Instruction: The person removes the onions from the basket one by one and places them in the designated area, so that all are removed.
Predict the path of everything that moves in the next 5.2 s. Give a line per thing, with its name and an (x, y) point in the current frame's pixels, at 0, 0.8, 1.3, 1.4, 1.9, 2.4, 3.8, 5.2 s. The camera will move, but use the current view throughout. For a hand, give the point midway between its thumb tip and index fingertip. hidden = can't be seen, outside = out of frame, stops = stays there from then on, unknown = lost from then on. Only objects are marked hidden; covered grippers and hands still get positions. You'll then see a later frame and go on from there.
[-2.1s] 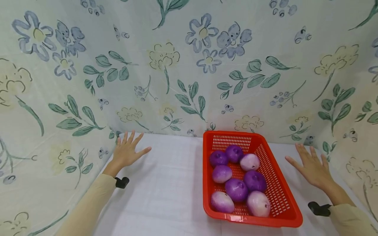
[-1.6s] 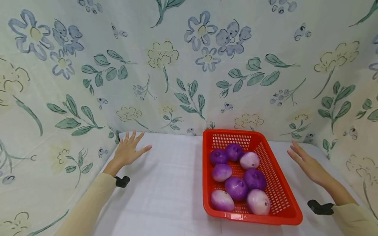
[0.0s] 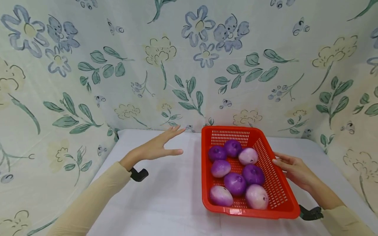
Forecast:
purple and white onion: (221, 196) (221, 196) (221, 196) (221, 196) (221, 196) (221, 196) (222, 196) (227, 160)
left hand: (186, 139) (211, 163) (220, 176) (222, 179) (227, 190) (228, 194) (227, 199) (230, 156)

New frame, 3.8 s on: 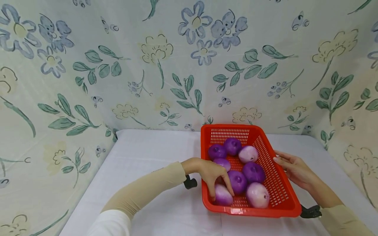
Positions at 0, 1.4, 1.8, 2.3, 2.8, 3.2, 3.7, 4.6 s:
purple and white onion: (222, 195) (226, 160) (215, 147) (196, 133) (184, 133) (178, 135) (175, 139) (171, 140)
left hand: (227, 199) (230, 155) (217, 141) (196, 130) (184, 129) (179, 131) (176, 136) (172, 137)

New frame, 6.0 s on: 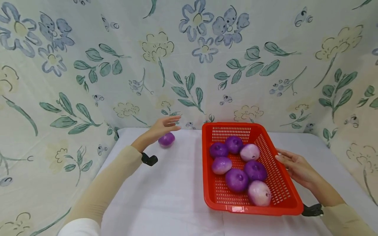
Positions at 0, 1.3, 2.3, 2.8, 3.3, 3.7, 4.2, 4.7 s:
pale pink onion: (259, 193) (259, 193) (259, 193) (259, 193) (259, 194) (259, 194) (265, 186) (264, 178)
left hand: (183, 122) (259, 150) (269, 188) (269, 194) (265, 196) (266, 194) (270, 184) (268, 175)

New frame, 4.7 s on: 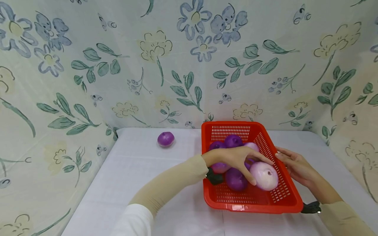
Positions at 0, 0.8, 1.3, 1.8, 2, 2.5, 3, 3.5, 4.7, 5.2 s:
pale pink onion: (264, 176) (239, 152) (218, 144) (196, 141) (189, 141) (169, 143) (153, 143) (143, 142) (144, 136) (143, 136)
left hand: (268, 174) (242, 150) (222, 141) (199, 139) (192, 139) (172, 141) (155, 142) (144, 140) (145, 135) (144, 135)

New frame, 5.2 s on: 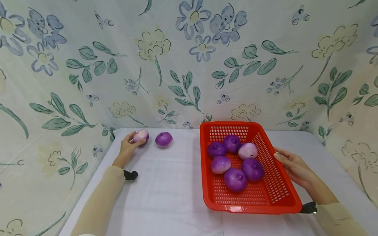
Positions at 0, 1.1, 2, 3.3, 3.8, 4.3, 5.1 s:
pale pink onion: (141, 137) (147, 142) stops
left hand: (141, 135) (140, 129) (187, 123) (245, 161) (249, 171) (250, 177) (247, 183)

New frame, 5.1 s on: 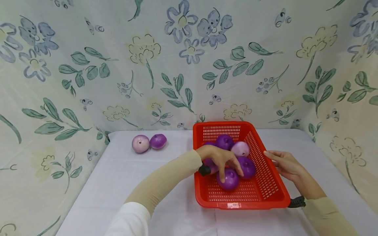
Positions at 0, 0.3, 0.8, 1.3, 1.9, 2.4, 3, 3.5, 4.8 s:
dark purple onion: (228, 179) (228, 180) (227, 182) (233, 180) (237, 171) (220, 160) (195, 151) (181, 153) (175, 154)
left hand: (238, 180) (237, 182) (236, 185) (241, 182) (244, 171) (228, 158) (201, 149) (186, 150) (178, 150)

